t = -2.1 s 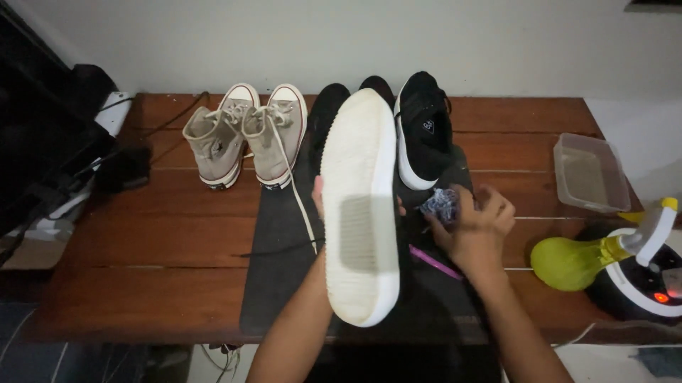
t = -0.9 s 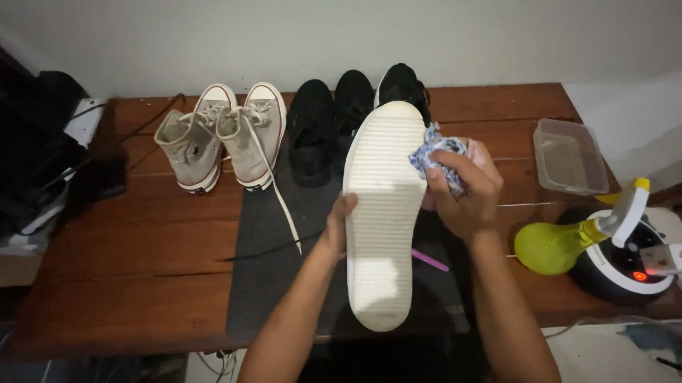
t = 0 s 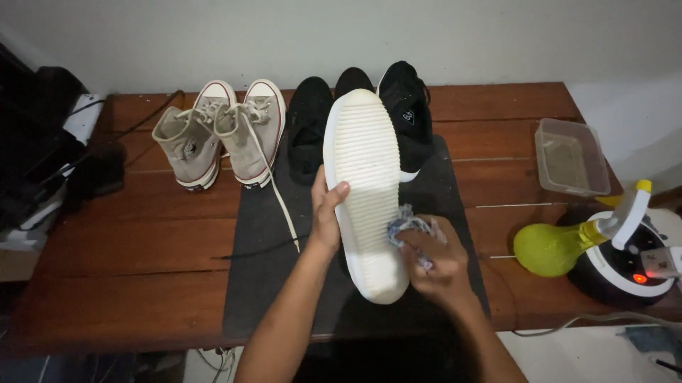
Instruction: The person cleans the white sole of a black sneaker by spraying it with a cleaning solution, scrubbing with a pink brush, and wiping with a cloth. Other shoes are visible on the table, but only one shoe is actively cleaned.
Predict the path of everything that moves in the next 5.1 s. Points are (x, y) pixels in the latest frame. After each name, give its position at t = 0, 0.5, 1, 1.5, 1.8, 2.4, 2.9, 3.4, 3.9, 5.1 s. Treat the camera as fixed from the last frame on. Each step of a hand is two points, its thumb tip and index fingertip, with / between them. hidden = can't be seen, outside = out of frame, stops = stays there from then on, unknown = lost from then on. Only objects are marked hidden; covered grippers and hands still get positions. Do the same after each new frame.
black sneaker with white ribbed sole: (365, 196) (368, 193) (361, 193) (374, 196) (380, 189) (384, 186) (389, 189) (388, 190) (394, 193) (378, 194)
blue and pink cloth: (413, 233) (444, 264) (456, 203) (478, 229) stops
yellow spray bottle: (569, 243) (569, 243) (569, 243) (569, 243) (569, 243) (569, 243) (568, 241) (531, 255) (505, 270) (560, 236)
left hand: (349, 185)/(347, 160) (353, 178)/(343, 169) (324, 153)/(339, 153) (344, 174)/(350, 163) (365, 190)/(349, 163) (374, 202)/(374, 183) (377, 208)/(372, 182) (384, 211)/(365, 176) (394, 220)/(374, 180) (369, 208)/(394, 183)
right hand: (404, 235)/(398, 236) (436, 269)/(438, 256) (444, 219)/(461, 190) (390, 299)/(402, 211) (387, 289)/(411, 203) (493, 253)/(512, 233) (573, 212)/(643, 206) (515, 240)/(518, 211) (472, 248)/(466, 237) (573, 196)/(591, 194)

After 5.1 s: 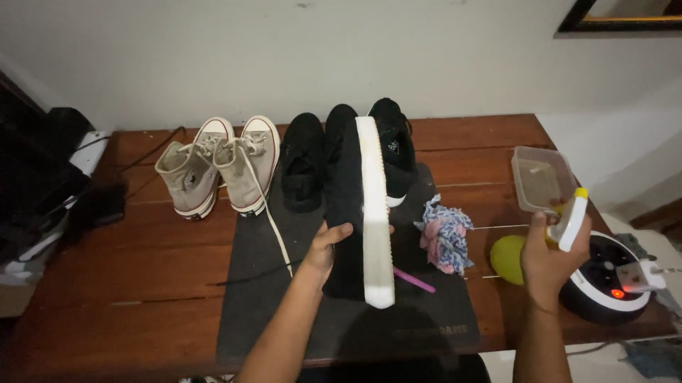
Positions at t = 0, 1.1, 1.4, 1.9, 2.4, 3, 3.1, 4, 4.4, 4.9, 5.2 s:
pink toothbrush: (412, 280) (400, 274) (413, 236) (406, 250) (404, 210) (401, 194) (399, 197) (415, 136) (400, 196) (385, 176) (377, 160)
left hand: (353, 225)/(377, 203) (338, 218)/(377, 206) (338, 218)/(371, 207) (348, 223)/(372, 203) (343, 225)/(348, 202) (347, 228)/(346, 197) (347, 227)/(344, 197) (363, 239)/(353, 199) (345, 233)/(348, 204) (336, 220)/(374, 194) (323, 216)/(374, 198)
right hand: (542, 212)/(557, 210) (396, 280)/(393, 263) (439, 257)/(431, 244) (419, 246)/(419, 253) (417, 196)/(419, 214) (410, 165)/(426, 188) (409, 169)/(422, 191) (435, 121)/(441, 147) (408, 168)/(423, 190) (395, 151)/(401, 174) (386, 141)/(393, 165)

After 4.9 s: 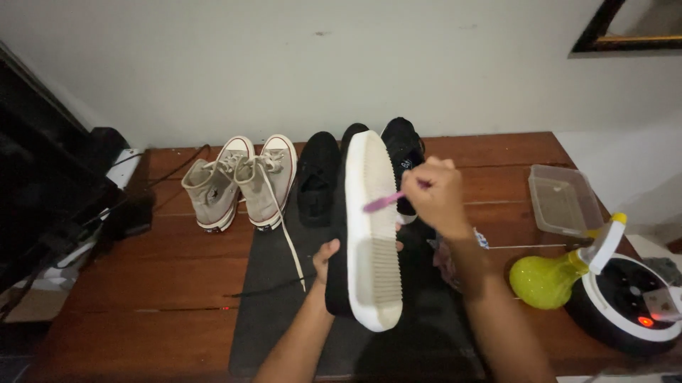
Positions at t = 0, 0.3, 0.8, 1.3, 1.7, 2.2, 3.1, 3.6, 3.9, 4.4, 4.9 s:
black sneaker with white ribbed sole: (367, 231) (364, 231) (360, 230) (358, 225) (369, 229) (366, 235) (375, 236) (375, 236) (384, 241) stops
pink toothbrush: (394, 198) (388, 184) (386, 197) (379, 198) (385, 191) (385, 198) (389, 195) (374, 210) (386, 197) (383, 201) (399, 183)
left hand: (346, 240)/(383, 215) (334, 236)/(384, 219) (357, 257)/(346, 221) (355, 246)/(346, 221) (352, 235)/(353, 223) (345, 235)/(358, 215) (364, 247)/(361, 219) (366, 247)/(359, 223) (374, 246)/(364, 227) (369, 251)/(352, 226) (373, 256)/(345, 231)
right hand: (406, 173)/(412, 195) (397, 163)/(404, 186) (393, 168)/(402, 192) (390, 172)/(402, 196) (393, 170)/(407, 191) (390, 177)/(408, 195) (398, 172)/(412, 194) (390, 178)/(403, 203) (397, 174)/(409, 197) (400, 175)/(411, 200) (409, 168)/(416, 192)

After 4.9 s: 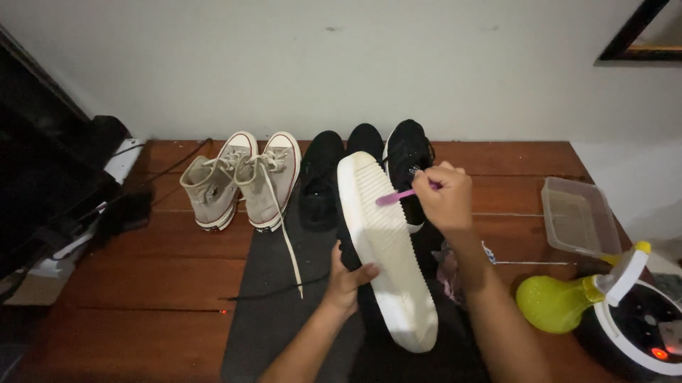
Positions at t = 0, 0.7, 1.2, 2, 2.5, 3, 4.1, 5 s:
black sneaker with white ribbed sole: (384, 252) (391, 258) (380, 265) (397, 258) (395, 261) (395, 260) (391, 260) (387, 258)
pink toothbrush: (406, 194) (405, 195) (393, 205) (414, 192) (423, 182) (409, 196) (418, 191) (413, 192)
left hand: (375, 268)/(347, 238) (389, 270)/(360, 235) (364, 259)/(359, 215) (400, 228)/(389, 153) (394, 231)/(386, 156) (395, 231)/(388, 156) (391, 232)/(382, 156) (384, 222)/(372, 151)
right hand: (417, 177)/(423, 203) (423, 173)/(432, 201) (407, 181)/(412, 204) (434, 166)/(439, 193) (438, 167)/(440, 190) (429, 167)/(432, 195) (429, 166)/(436, 193) (424, 170)/(430, 194)

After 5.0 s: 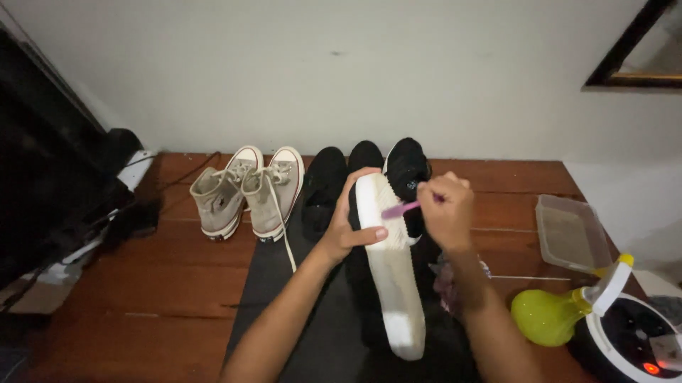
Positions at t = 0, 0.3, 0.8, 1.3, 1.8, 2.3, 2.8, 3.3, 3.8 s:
pink toothbrush: (411, 205) (415, 199) (405, 209) (417, 196) (401, 220) (406, 213) stops
left hand: (383, 232)/(374, 165) (383, 230)/(373, 166) (382, 232)/(374, 165) (372, 200)/(377, 166) (375, 203)/(382, 175) (375, 196)/(369, 173) (389, 208)/(370, 171) (384, 208)/(368, 174) (383, 209)/(369, 171)
right hand: (422, 184)/(428, 207) (425, 183)/(430, 205) (416, 185)/(423, 209) (424, 181)/(429, 200) (410, 189)/(419, 215) (411, 192)/(420, 213) stops

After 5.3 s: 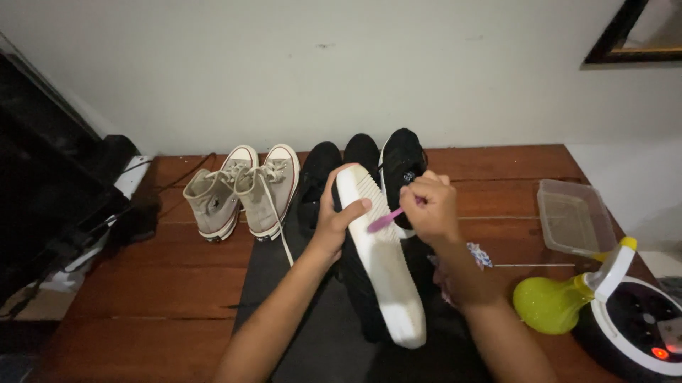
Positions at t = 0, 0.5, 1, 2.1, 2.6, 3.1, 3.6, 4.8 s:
pink toothbrush: (395, 214) (388, 225) (402, 207) (398, 209) (402, 206) (389, 226) (399, 215) (399, 215)

